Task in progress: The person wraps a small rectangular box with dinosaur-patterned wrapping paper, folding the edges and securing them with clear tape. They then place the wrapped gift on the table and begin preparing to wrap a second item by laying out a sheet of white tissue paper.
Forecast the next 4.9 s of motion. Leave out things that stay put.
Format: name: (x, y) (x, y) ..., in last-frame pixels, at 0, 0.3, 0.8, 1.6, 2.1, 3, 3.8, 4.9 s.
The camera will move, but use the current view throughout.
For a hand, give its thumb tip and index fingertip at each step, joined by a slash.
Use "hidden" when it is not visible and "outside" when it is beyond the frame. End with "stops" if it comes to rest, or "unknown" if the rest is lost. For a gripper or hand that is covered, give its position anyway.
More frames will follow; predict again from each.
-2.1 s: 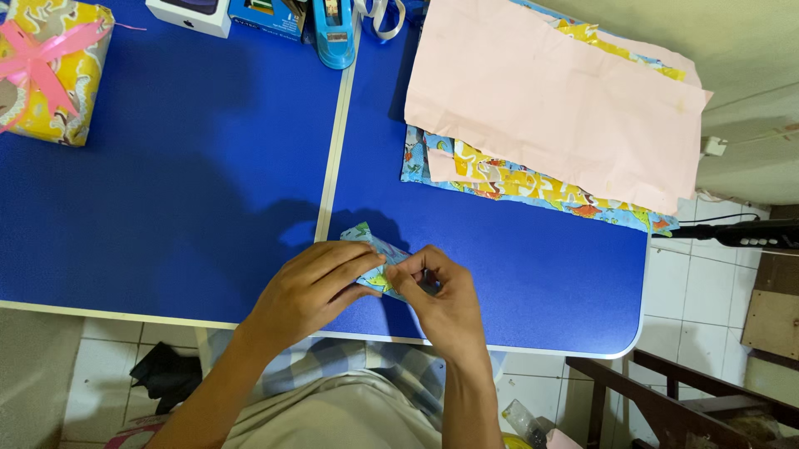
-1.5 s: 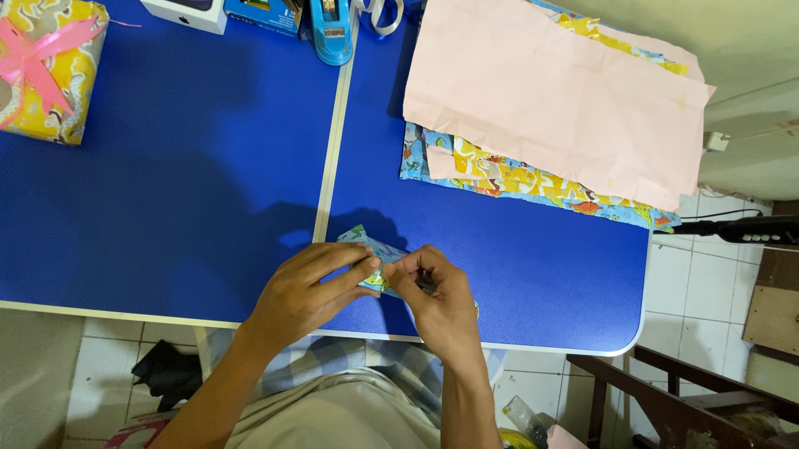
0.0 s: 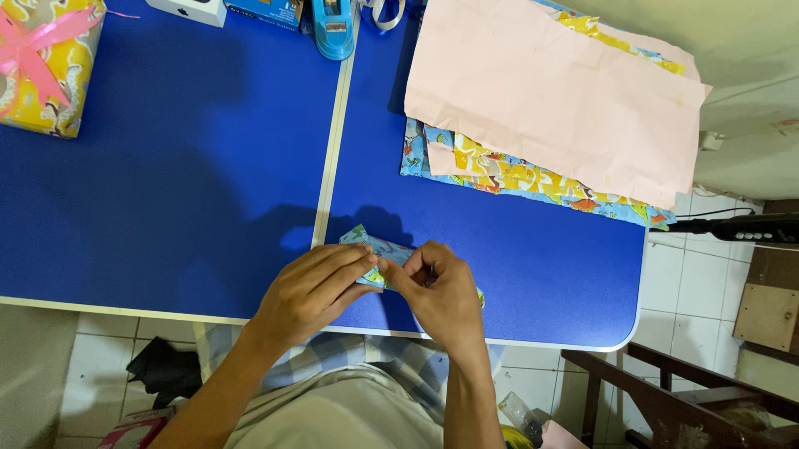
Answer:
box wrapped in blue dinosaur paper: (397, 269) (399, 267) (399, 272) (396, 274) (387, 269) (381, 265) (378, 265) (371, 257)
left hand: (369, 291)/(371, 260) (370, 290)/(378, 259) (363, 293)/(368, 264) (353, 290)/(360, 273) (346, 287)/(352, 272) (339, 275)/(355, 253) (325, 270)/(330, 245) (353, 235)/(355, 208)
right hand: (385, 265)/(409, 285) (385, 273)/(411, 285) (377, 276)/(401, 274) (373, 291)/(386, 275) (391, 273)/(400, 269) (385, 268)/(397, 266) (389, 270)/(396, 256) (352, 262)/(386, 246)

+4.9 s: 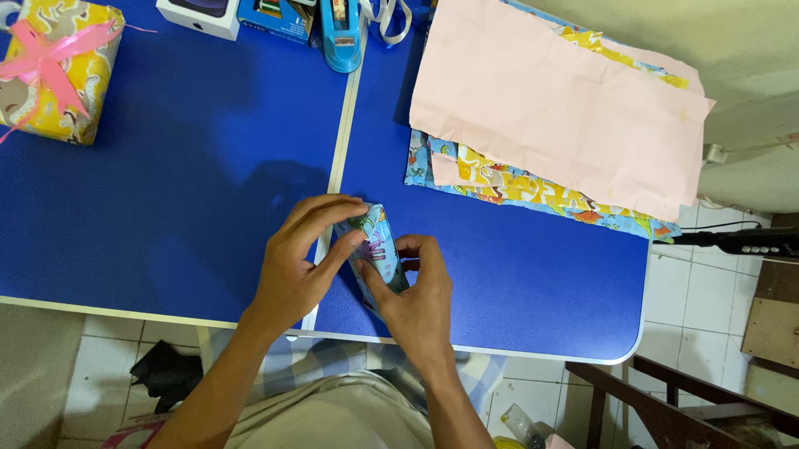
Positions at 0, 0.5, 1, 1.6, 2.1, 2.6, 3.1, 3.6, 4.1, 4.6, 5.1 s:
box wrapped in blue dinosaur paper: (378, 259) (379, 259) (381, 261) (382, 258) (378, 258) (376, 252) (381, 249) (372, 244) (371, 237) (374, 247) (374, 247)
left hand: (361, 237)/(364, 211) (367, 236)/(362, 211) (370, 232)/(369, 216) (375, 257)/(377, 223) (337, 246)/(363, 224) (340, 244)/(360, 228) (359, 235)/(367, 207) (354, 223)/(363, 193) (323, 163)/(322, 146) (331, 72)/(329, 65) (338, 63)/(341, 47)
right hand: (360, 264)/(393, 249) (357, 266)/(391, 253) (361, 271)/(389, 257) (364, 262)/(395, 253) (357, 266)/(390, 252) (357, 261)/(389, 243) (361, 249)/(391, 230) (365, 231)/(385, 212) (371, 209)/(387, 192) (383, 111)/(383, 102) (363, 44)/(365, 44)

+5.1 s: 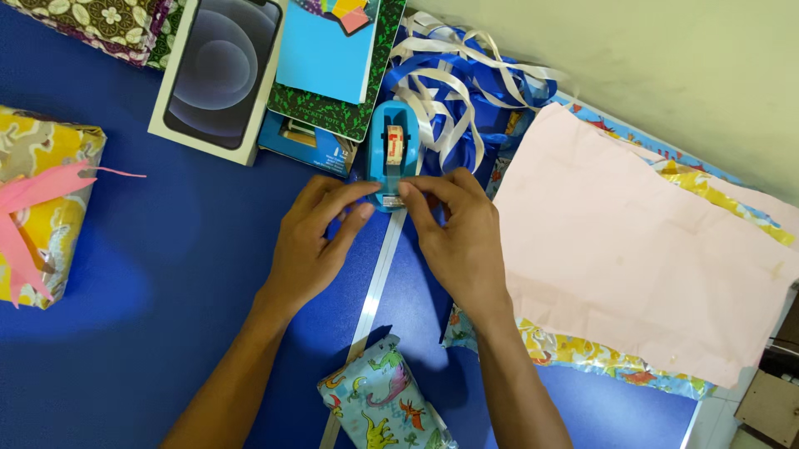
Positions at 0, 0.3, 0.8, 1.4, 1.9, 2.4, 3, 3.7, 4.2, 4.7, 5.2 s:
piece of clear tape: hidden hidden hidden hidden (395, 217) (394, 218) (395, 217) (397, 217) (397, 218) (400, 280) (402, 379)
left hand: (369, 210)/(375, 187) (374, 208)/(377, 186) (387, 221)/(380, 192) (385, 216)/(380, 187) (382, 214)/(378, 184) (382, 215)/(377, 188) (381, 212)/(376, 186) (382, 216)/(379, 188) (384, 213)/(379, 187) (357, 210)/(343, 183) (387, 388)/(363, 328)
right hand: (405, 192)/(408, 185) (400, 183)/(411, 189) (405, 192)/(415, 199) (416, 189)/(423, 199) (396, 226)/(397, 222) (398, 224)/(397, 221) (399, 225)/(403, 214) (400, 215)/(400, 214) (401, 217)/(402, 216) (405, 284)/(408, 279) (405, 387)/(420, 357)

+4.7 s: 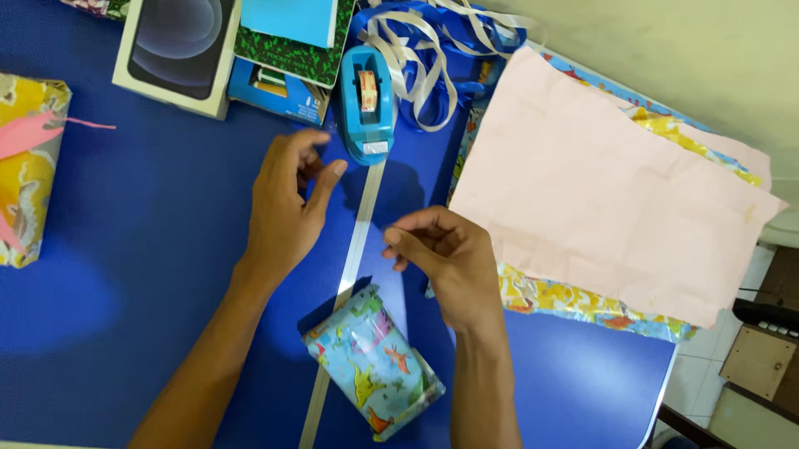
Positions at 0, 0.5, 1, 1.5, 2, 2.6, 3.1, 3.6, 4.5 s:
box wrapped in blue dinosaur paper: (373, 362) (380, 368) (383, 394) (408, 424) (419, 403) (424, 403) (421, 408) (425, 411) (427, 410)
piece of clear tape: (388, 232) (395, 334) hidden hidden hidden (408, 409) (414, 410) (407, 402) (405, 406)
left hand: (343, 163)/(328, 136) (380, 340)/(355, 283) (391, 390)/(388, 325) (394, 409)/(403, 383) (386, 410)/(393, 394) (369, 394)/(388, 394) (386, 413)/(400, 409) (398, 433)/(402, 422) (385, 425)/(407, 417)
right hand: (393, 236)/(397, 232) (398, 340)/(412, 312) (402, 382)/(428, 338) (392, 432)/(442, 412) (405, 414)/(438, 399) (411, 415)/(418, 406) (423, 417)/(420, 413) (413, 410)/(417, 403) (412, 406)/(429, 403)

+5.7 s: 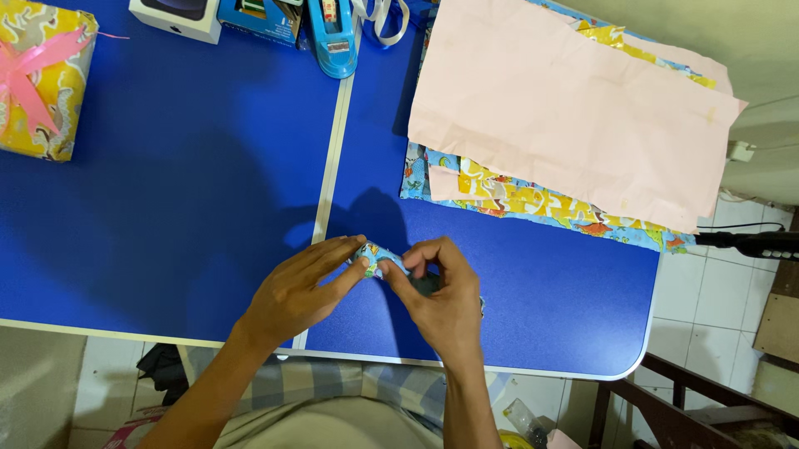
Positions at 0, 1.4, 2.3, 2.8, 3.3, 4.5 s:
box wrapped in blue dinosaur paper: (407, 274) (413, 279) (403, 264) (394, 256) (373, 257) (373, 254)
left hand: (361, 277)/(367, 260) (367, 275)/(360, 249) (357, 267)/(343, 240) (346, 253)/(323, 216) (339, 271)/(333, 239) (347, 291)/(321, 237)
right hand: (384, 267)/(407, 263) (370, 257)/(398, 254) (382, 288)/(403, 230) (402, 265)/(422, 225) (385, 276)/(404, 238) (394, 265)/(416, 234)

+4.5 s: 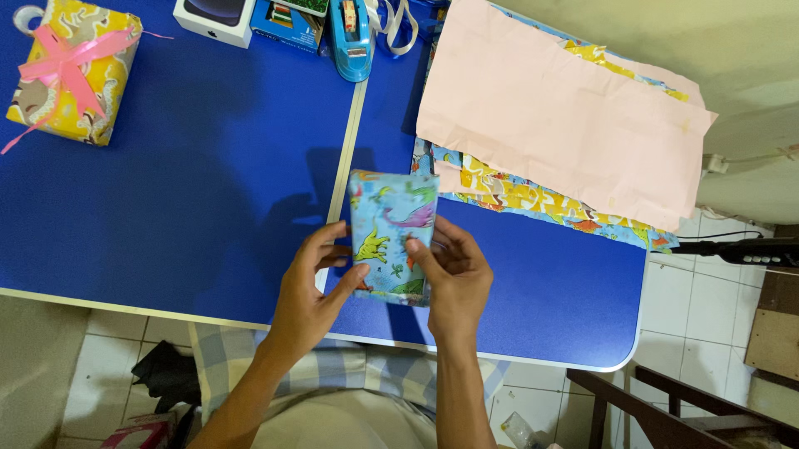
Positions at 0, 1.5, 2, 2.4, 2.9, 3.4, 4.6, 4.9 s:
box wrapped in blue dinosaur paper: (392, 237) (388, 259) (397, 256) (398, 257) (398, 257) (395, 243) (396, 256) (394, 257)
left hand: (367, 270)/(344, 221) (357, 281)/(364, 251) (387, 286)/(387, 243) (400, 279)/(419, 250) (396, 276)/(413, 256) (394, 259)/(400, 230) (414, 292)/(417, 270) (424, 300)/(418, 278)
right hand: (411, 246)/(431, 221) (413, 282)/(425, 263) (425, 278)/(447, 243) (430, 279)/(446, 256) (433, 279)/(445, 262) (416, 272)/(446, 226) (436, 285)/(446, 258) (438, 285)/(447, 261)

